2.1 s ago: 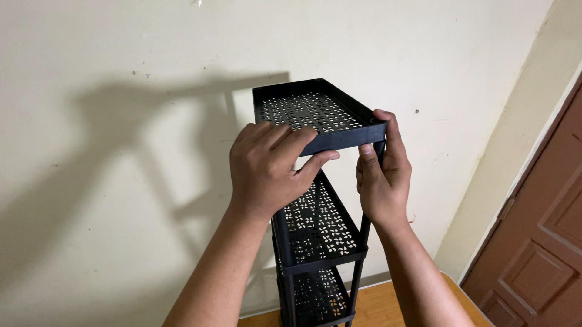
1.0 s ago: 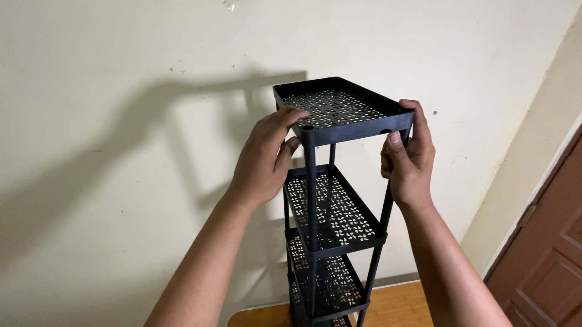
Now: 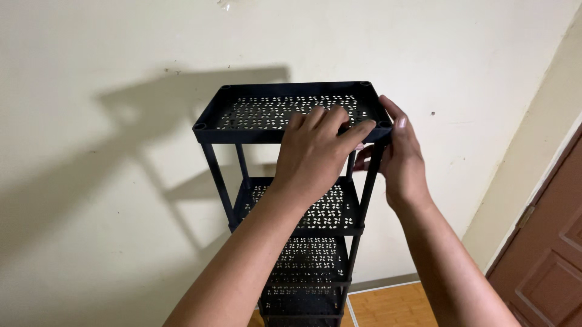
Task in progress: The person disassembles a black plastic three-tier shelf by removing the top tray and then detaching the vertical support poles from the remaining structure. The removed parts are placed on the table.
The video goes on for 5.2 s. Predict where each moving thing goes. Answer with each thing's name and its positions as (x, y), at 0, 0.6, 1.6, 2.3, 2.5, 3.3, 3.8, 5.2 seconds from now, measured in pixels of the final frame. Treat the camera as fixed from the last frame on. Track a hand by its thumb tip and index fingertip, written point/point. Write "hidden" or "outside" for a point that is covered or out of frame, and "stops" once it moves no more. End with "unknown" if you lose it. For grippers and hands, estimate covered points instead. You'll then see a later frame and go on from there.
left hand: (350, 138)/(369, 123) (350, 128)/(374, 117) (332, 138)/(323, 119) (355, 139)/(331, 119) (356, 140)/(331, 119) (357, 140)/(328, 124) stops
right hand: (400, 118)/(380, 104) (388, 145)/(380, 96) (376, 130)/(397, 95) (377, 131)/(393, 103) (379, 131)/(395, 104) (377, 131)/(392, 107) stops

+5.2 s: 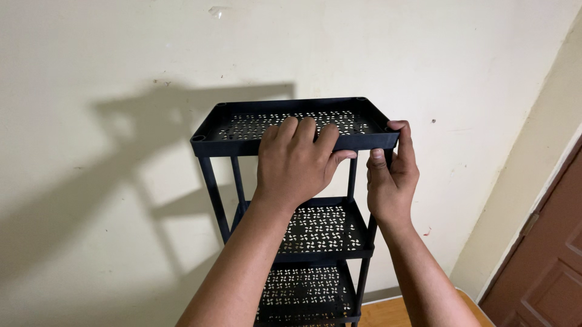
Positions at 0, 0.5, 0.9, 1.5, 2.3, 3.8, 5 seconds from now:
black plastic tiered shelf rack: (307, 239) (308, 239) (307, 239) (309, 239) (299, 246) (289, 242) (286, 241)
left hand: (355, 154)/(322, 140) (354, 153)/(319, 143) (355, 153)/(321, 137) (354, 151)/(323, 133) (222, 157)/(216, 126) (204, 159)/(196, 124) (209, 154)/(200, 126)
right hand: (375, 144)/(387, 123) (375, 144)/(388, 121) (375, 142)/(388, 118) (374, 144)/(387, 115) (367, 139)/(385, 108) (365, 143)/(385, 112) (366, 140)/(385, 113)

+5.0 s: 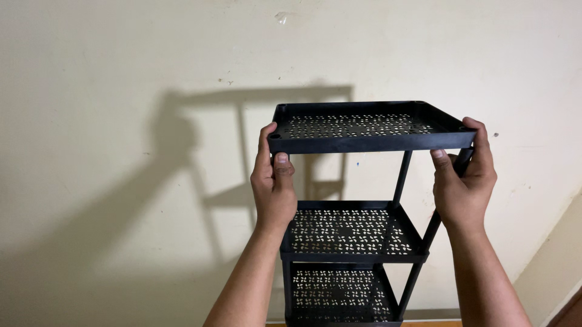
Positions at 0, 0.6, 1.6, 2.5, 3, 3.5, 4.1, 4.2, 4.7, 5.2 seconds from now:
black perforated plastic tray: (362, 127) (363, 127) (363, 129) (362, 130) (362, 130) (361, 130) (366, 125) (369, 125) (383, 132) (374, 137)
black plastic tiered shelf rack: (347, 240) (349, 240) (350, 243) (354, 243) (354, 243) (353, 245) (356, 244) (358, 245) (367, 255) (358, 265)
left hand: (285, 151)/(275, 125) (282, 154)/(273, 124) (279, 158)/(273, 145) (278, 155)/(273, 147) (279, 155)/(274, 148) (274, 154)/(270, 147) (298, 160)/(308, 153) (310, 165)/(316, 154) (366, 190)/(358, 176) (306, 185)/(287, 174)
right hand: (436, 147)/(460, 121) (434, 150)/(461, 123) (434, 152)/(460, 125) (430, 152)/(458, 126) (430, 151)/(458, 125) (432, 152)/(460, 124) (451, 137)/(460, 115) (452, 134)/(461, 113) (389, 182)/(400, 166) (381, 184)/(361, 180)

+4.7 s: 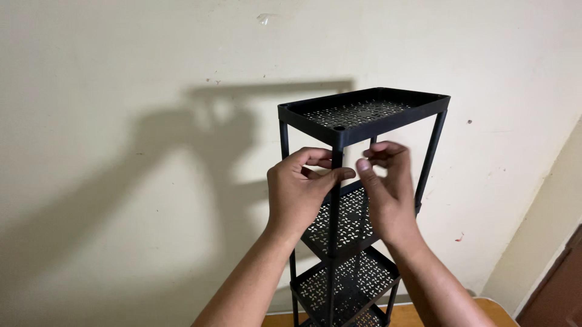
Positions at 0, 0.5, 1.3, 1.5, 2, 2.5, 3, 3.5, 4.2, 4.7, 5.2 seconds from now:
black perforated plastic tray: (359, 114) (350, 119) (351, 112) (349, 109) (363, 111) (365, 112) (364, 111) (364, 113) stops
black plastic tiered shelf rack: (350, 230) (337, 237) (353, 233) (352, 232) (355, 228) (356, 226) (357, 227) (358, 230) (358, 235) stops
left hand: (346, 170)/(339, 158) (291, 170)/(273, 161) (323, 183)/(321, 193) (323, 182)/(321, 188) (330, 178)/(324, 181) (360, 145)/(353, 116) (365, 144)/(362, 121) (364, 144)/(360, 122) (365, 144)/(360, 123) stops
right hand: (367, 161)/(377, 147) (359, 163)/(341, 161) (418, 140)/(398, 157) (417, 141)/(402, 159) (425, 142)/(408, 155) (419, 142)/(404, 149) (418, 140)/(402, 149) (418, 139)/(405, 151) (417, 140)/(406, 152) stops

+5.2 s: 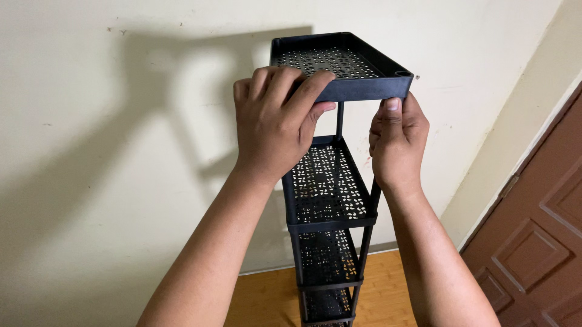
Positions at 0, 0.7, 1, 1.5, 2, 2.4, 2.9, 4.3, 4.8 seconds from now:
black perforated plastic tray: (331, 65) (330, 58) (319, 33) (240, 35) (227, 86) (202, 161) (209, 262) outside outside
black plastic tiered shelf rack: (327, 203) (330, 204) (333, 206) (335, 282) stops
left hand: (337, 103)/(329, 74) (330, 91)/(324, 64) (301, 68)/(285, 45) (212, 82)/(190, 64) (144, 173)/(136, 156) (127, 245)/(129, 226) (103, 315)/(106, 285) outside outside
right hand: (394, 93)/(381, 114) (406, 88)/(386, 116) (426, 85)/(397, 90) (339, 98)/(302, 113) (227, 116)/(223, 102) (166, 222)/(193, 177) (254, 236)/(236, 227) outside outside

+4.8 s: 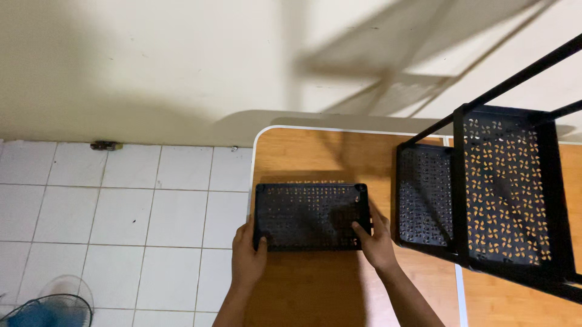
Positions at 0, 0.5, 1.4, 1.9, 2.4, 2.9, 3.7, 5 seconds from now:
left hand: (263, 237)/(251, 213) (261, 235)/(250, 211) (256, 251)/(244, 223) outside/(437, 292) unknown
right hand: (355, 226)/(369, 200) (352, 224)/(368, 200) (398, 248)/(401, 225) outside unknown

